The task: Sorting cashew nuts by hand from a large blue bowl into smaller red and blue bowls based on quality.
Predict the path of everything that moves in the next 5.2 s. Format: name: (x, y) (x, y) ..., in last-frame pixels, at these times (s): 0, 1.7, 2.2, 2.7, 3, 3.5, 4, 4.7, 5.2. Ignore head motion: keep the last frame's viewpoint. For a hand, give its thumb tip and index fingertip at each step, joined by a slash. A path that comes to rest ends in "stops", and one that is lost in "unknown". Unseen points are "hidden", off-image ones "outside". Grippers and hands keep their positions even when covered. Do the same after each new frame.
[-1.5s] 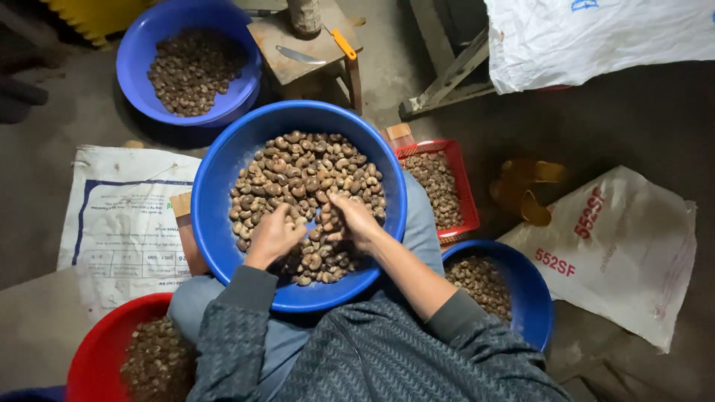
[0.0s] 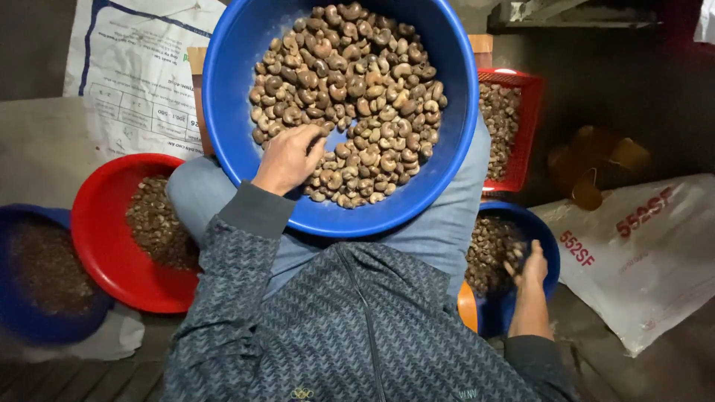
left hand: (323, 143)/(323, 137) (320, 147)/(321, 139) (322, 143)/(323, 136) (348, 169)/(352, 153) (343, 173)/(345, 163) (326, 148)/(332, 132) (349, 158)/(359, 156) (346, 155)/(351, 147) (354, 160)/(352, 162)

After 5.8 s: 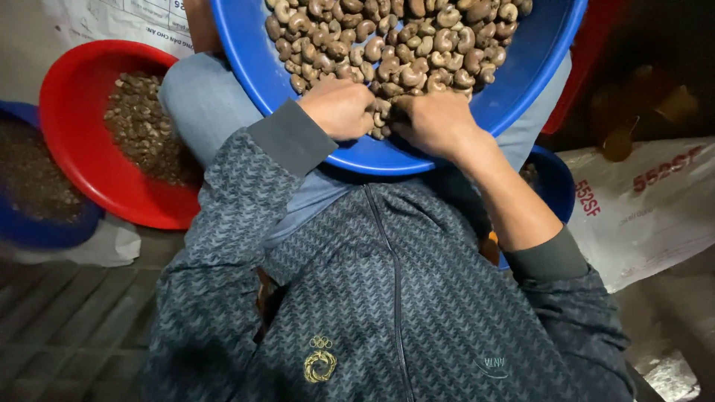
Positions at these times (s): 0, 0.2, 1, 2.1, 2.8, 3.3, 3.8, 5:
handful of cashew nuts: hidden hidden hidden hidden hidden (397, 100) (395, 112) (349, 107)
left hand: (356, 115)/(358, 117) (371, 126)/(385, 118) (370, 122)/(373, 115) (351, 77)/(362, 75) (341, 105)/(331, 101) (352, 41)/(356, 45) (343, 62)/(339, 55) (324, 28)/(331, 26)
right hand: (396, 124)/(413, 117) (425, 102)/(423, 97) (412, 132)/(425, 132) (386, 110)/(389, 91) (391, 92)/(394, 93) (387, 102)/(389, 102) (381, 95)/(390, 98) (349, 108)/(340, 105)

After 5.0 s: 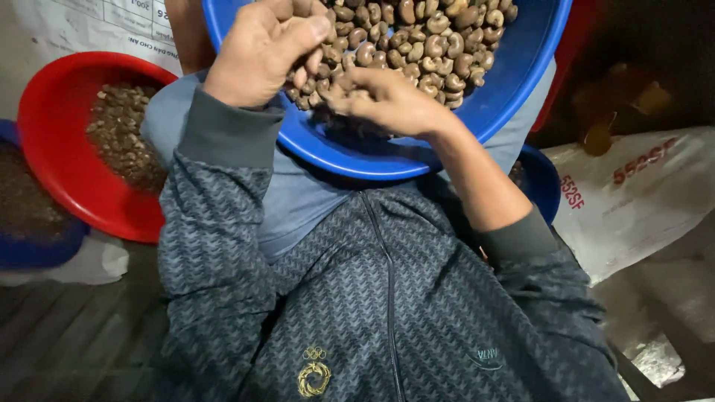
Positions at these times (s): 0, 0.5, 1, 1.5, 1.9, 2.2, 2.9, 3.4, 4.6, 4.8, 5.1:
handful of cashew nuts: (344, 107) (479, 89) hidden hidden hidden (455, 106) (412, 96) (382, 89) (536, 178) (519, 198) (505, 211)
left hand: (319, 27)/(326, 25) (382, 66)/(385, 66) (374, 120)/(364, 108) (365, 127)/(355, 131) (363, 130)/(354, 127) (361, 130)/(351, 128) (375, 137)/(366, 131) (393, 56)/(398, 33) (396, 112)/(431, 88) (349, 92)/(393, 61) (387, 87)/(395, 87)
right hand: (344, 109)/(334, 105) (480, 43)/(478, 72) (434, 112)/(441, 107) (421, 124)/(427, 116) (424, 108)/(426, 113) (439, 76)/(447, 94) (399, 136)/(415, 131) (408, 56)/(372, 75) (562, 158)/(543, 158) (539, 184)/(527, 184) (524, 199)/(512, 195)

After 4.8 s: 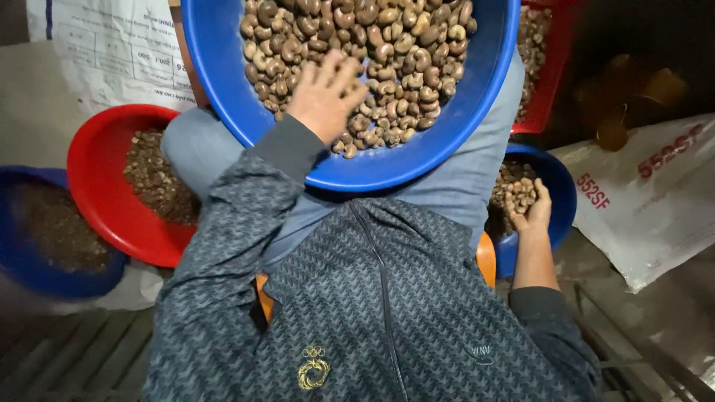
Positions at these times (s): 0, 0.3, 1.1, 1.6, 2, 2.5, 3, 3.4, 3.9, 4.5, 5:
handful of cashew nuts: (522, 195) (512, 211) hidden hidden hidden hidden hidden hidden hidden hidden hidden
handful of cashew nuts: hidden hidden hidden hidden hidden hidden hidden (413, 79) (442, 83) hidden hidden
left hand: (329, 115)/(365, 82) (356, 105)/(364, 104) (334, 80)/(339, 58) (314, 54)/(325, 54) (345, 131)/(335, 120) (325, 103)/(330, 77) (347, 142)/(339, 133) (358, 118)/(357, 117) (379, 139)/(378, 141) (355, 142)/(354, 142) (336, 76)/(343, 77)
right hand: (540, 179)/(527, 180) (529, 197)/(517, 194) (454, 97)/(454, 78) (374, 134)/(374, 122) (411, 99)/(414, 88) (381, 130)/(385, 123) (387, 124)/(392, 116) (416, 54)/(402, 58) (437, 42)/(435, 49) (407, 97)/(405, 86) (380, 115)/(386, 112)

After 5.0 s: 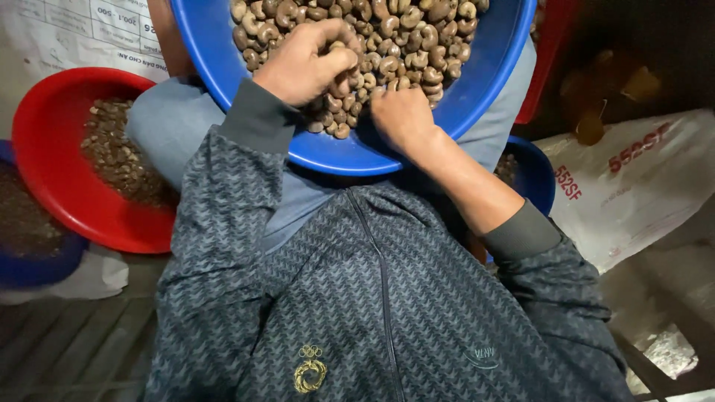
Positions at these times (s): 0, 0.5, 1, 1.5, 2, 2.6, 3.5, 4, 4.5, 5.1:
handful of cashew nuts: hidden (447, 70) hidden hidden hidden (476, 60) hidden hidden (474, 58) (458, 71)
left hand: (349, 56)/(355, 57) (376, 66)/(369, 68) (371, 84)/(376, 69) (372, 88)/(369, 81) (358, 10)/(357, 20) (352, 78)/(349, 81) (389, 52)/(374, 51) outside (370, 48)/(392, 28) (381, 69)/(375, 72)
right hand: (382, 101)/(389, 98) (443, 52)/(432, 44) (441, 38)/(437, 41) (407, 85)/(408, 85) (390, 105)/(395, 93) (485, 10)/(472, 49) (413, 62)/(411, 66) (364, 84)/(365, 48) (482, 25)/(465, 21) (448, 37)/(438, 29)

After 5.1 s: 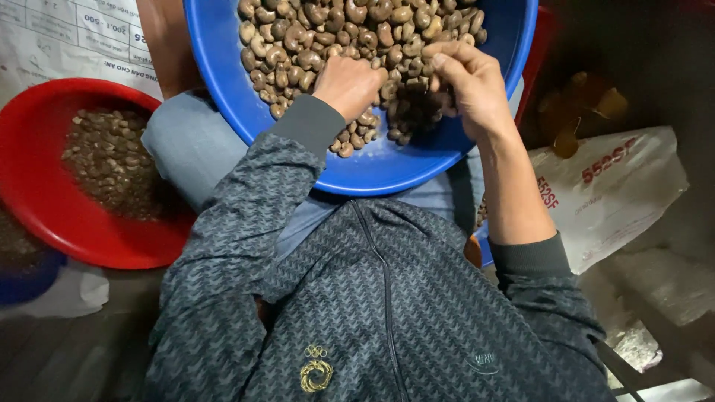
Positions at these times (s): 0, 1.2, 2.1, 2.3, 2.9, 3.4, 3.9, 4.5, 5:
handful of cashew nuts: (446, 89) hidden hidden hidden hidden hidden (379, 91) (556, 127) (494, 203)
left hand: (371, 83)/(364, 85) (368, 66)/(363, 62) (372, 107)/(372, 106) (374, 111)/(365, 109) (369, 76)/(371, 75) (364, 53)/(371, 54) (391, 77)/(395, 53) (393, 123)/(402, 117) (387, 127)/(386, 118)
right hand: (437, 58)/(427, 50) (406, 107)/(409, 88) (414, 75)/(422, 44) (449, 64)/(461, 54) (391, 107)/(395, 107) (399, 93)/(396, 90) (402, 42)/(350, 55) (587, 95)/(553, 106) (513, 187)/(497, 189)

